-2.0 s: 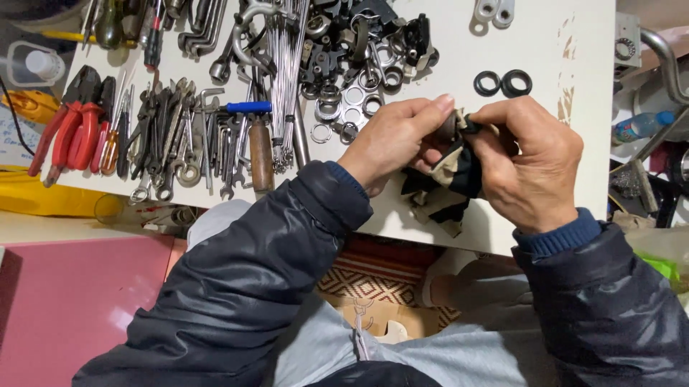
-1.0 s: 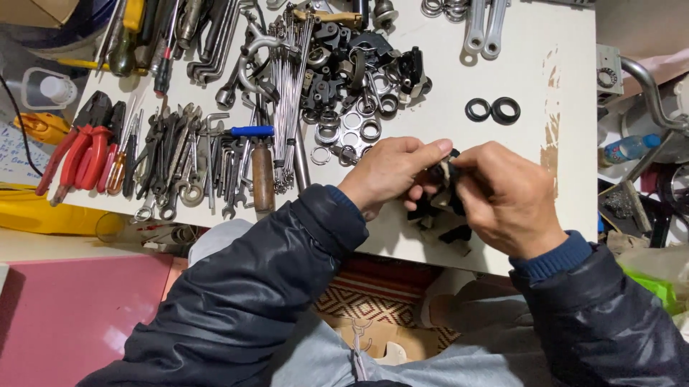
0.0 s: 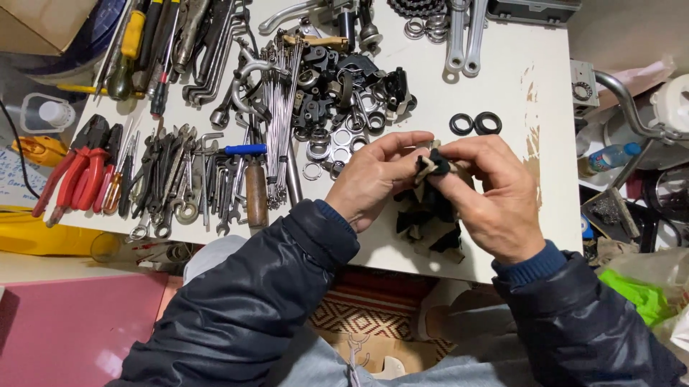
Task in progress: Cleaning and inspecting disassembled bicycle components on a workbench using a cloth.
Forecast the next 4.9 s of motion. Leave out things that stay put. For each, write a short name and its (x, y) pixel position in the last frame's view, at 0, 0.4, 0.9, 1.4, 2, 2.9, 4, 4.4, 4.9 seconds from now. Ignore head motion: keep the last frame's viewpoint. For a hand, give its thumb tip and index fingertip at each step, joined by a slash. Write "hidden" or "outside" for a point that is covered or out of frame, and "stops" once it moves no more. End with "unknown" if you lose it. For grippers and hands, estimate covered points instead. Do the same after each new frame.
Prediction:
black and beige cloth: (431, 206) (431, 208) (445, 197) (434, 199) (442, 192) (437, 195) (448, 188) (432, 197) (449, 190)
right hand: (434, 170)/(438, 153) (436, 169)/(442, 163) (472, 149)/(474, 135) (444, 158)/(451, 144) (463, 144)/(472, 130) (448, 150)/(457, 136) (485, 119)/(476, 131) (446, 148)/(448, 123) (480, 127)/(475, 124)

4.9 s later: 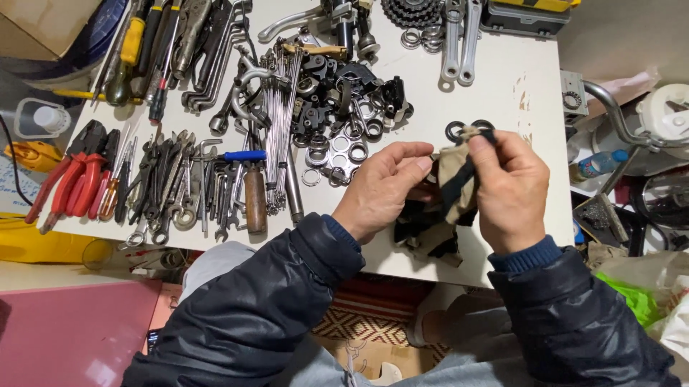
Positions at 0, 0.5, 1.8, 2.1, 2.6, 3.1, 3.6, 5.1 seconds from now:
black and beige cloth: (447, 196) (431, 212) (438, 204) (438, 209) (436, 208) (436, 211) (440, 205) (437, 211)
left hand: (430, 162)/(433, 150) (427, 158)/(431, 155) (429, 161)/(436, 147) (434, 167)/(436, 152) (418, 160)/(427, 145) (435, 165)/(437, 162) (438, 173)/(435, 165) (440, 175)/(441, 154)
right hand: (476, 135)/(472, 132) (425, 182)/(435, 149) (472, 140)/(464, 130) (449, 154)/(449, 135) (445, 167)/(452, 138) (446, 170)/(451, 138) (458, 150)/(457, 153) (448, 157)/(454, 137)

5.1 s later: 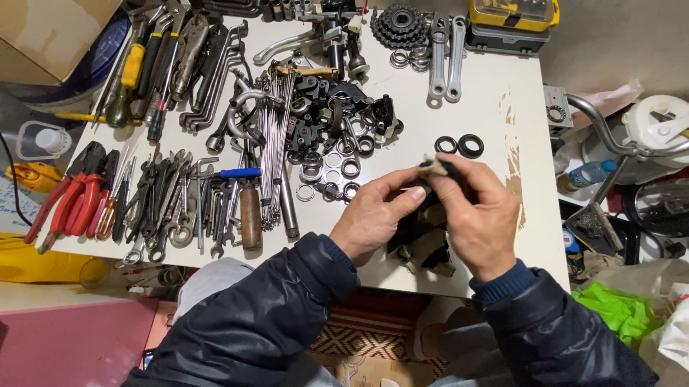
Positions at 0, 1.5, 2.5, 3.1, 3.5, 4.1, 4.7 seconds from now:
black and beige cloth: (425, 224) (422, 228) (431, 233) (425, 239) (439, 239) (433, 221) (423, 227)
small dark metal sleeve: hidden (422, 182) (430, 191) (420, 202) (435, 201) (421, 174) (408, 150)
left hand: (427, 189)/(428, 169) (422, 189)/(425, 164) (436, 203)/(434, 169) (424, 172)/(421, 208) (438, 213)/(441, 183) (423, 181)/(431, 192) (422, 160)/(406, 141)
right hand: (434, 171)/(439, 153) (436, 189)/(430, 164) (436, 193)/(436, 186) (436, 202)/(431, 203) (444, 204)/(445, 205) (449, 177)/(451, 168) (447, 200)/(447, 191)

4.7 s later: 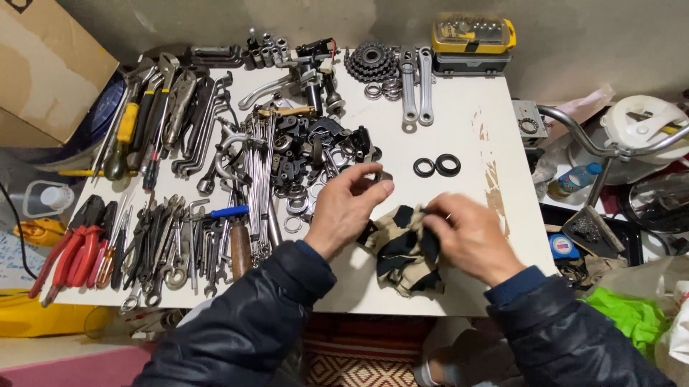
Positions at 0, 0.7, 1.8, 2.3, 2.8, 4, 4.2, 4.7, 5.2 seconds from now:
black and beige cloth: (406, 249) (381, 250) (377, 248) (383, 253) (398, 262) (426, 232) (409, 239) (406, 237) (415, 236)
small dark metal sleeve: (382, 177) (373, 111) (378, 108) stops
left hand: (394, 187)/(380, 169) (380, 116)/(366, 107) (401, 98)/(397, 87) unknown
right hand: (426, 221)/(425, 212) (415, 268)/(388, 238) (405, 266)/(386, 243) (409, 262)/(388, 239) (426, 239)/(412, 221) (455, 206)/(456, 186) (411, 257)/(417, 192) (408, 247)/(419, 195) (423, 238)/(425, 213)

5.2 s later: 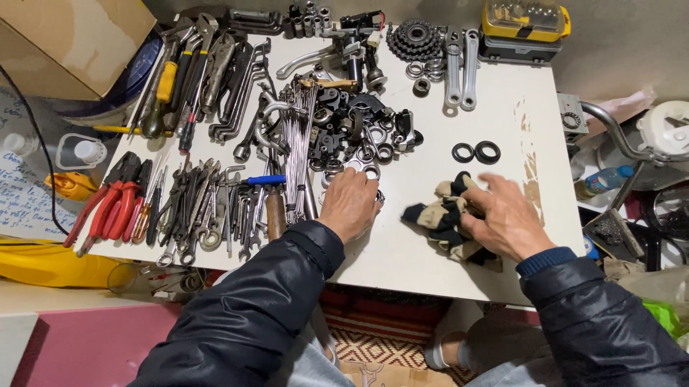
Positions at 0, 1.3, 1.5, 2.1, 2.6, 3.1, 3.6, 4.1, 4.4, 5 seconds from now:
black and beige cloth: (450, 219) (441, 219) (445, 191) (437, 205) (421, 210) (411, 217) (421, 211) (424, 214) (426, 215) (429, 210)
round metal bearing cup: (378, 198) (416, 192) (413, 185) (413, 186) (411, 185) (408, 184) (406, 183) (416, 180) (419, 185) (417, 179)
left hand: (375, 206)/(369, 195) (405, 175)/(420, 191) (403, 172)/(418, 185) (405, 171)/(416, 190) (401, 172)/(415, 187) (400, 172)/(415, 182) (422, 188)/(411, 162) (422, 200)/(413, 156) (426, 206)/(412, 151) (426, 197)/(414, 157)
right hand: (458, 221)/(462, 197) (456, 180)/(459, 166) (447, 191)/(443, 167) (449, 184)/(445, 167) (425, 204)/(419, 193) (429, 190)/(418, 176) (435, 183)/(434, 174) (439, 185)/(439, 172) (442, 186)/(442, 173) (446, 178)/(448, 168)

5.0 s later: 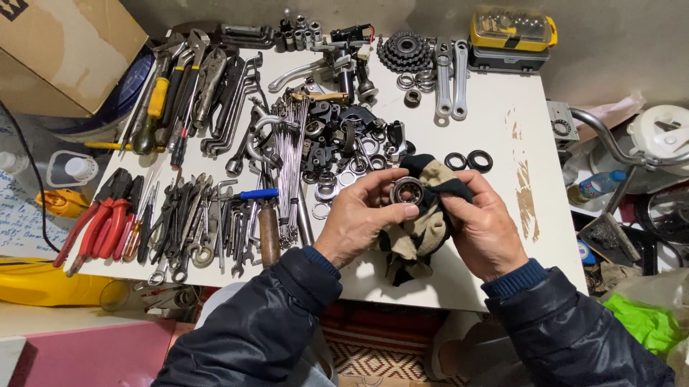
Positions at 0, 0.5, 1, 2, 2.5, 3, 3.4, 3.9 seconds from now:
black and beige cloth: (420, 224) (430, 230) (430, 232) (414, 227) (429, 216) (409, 223) (407, 213) (405, 228)
left hand: (416, 211)/(404, 170) (416, 215)/(409, 174) (411, 210)/(411, 183) (407, 191)/(408, 182) (394, 179)/(404, 179) stops
right hand: (436, 192)/(437, 181) (433, 199)/(436, 182) (434, 196)/(435, 178) (414, 216)/(415, 193) (445, 185)/(453, 167) (411, 209)/(414, 187) (410, 205)/(418, 176) (402, 203)/(399, 192)

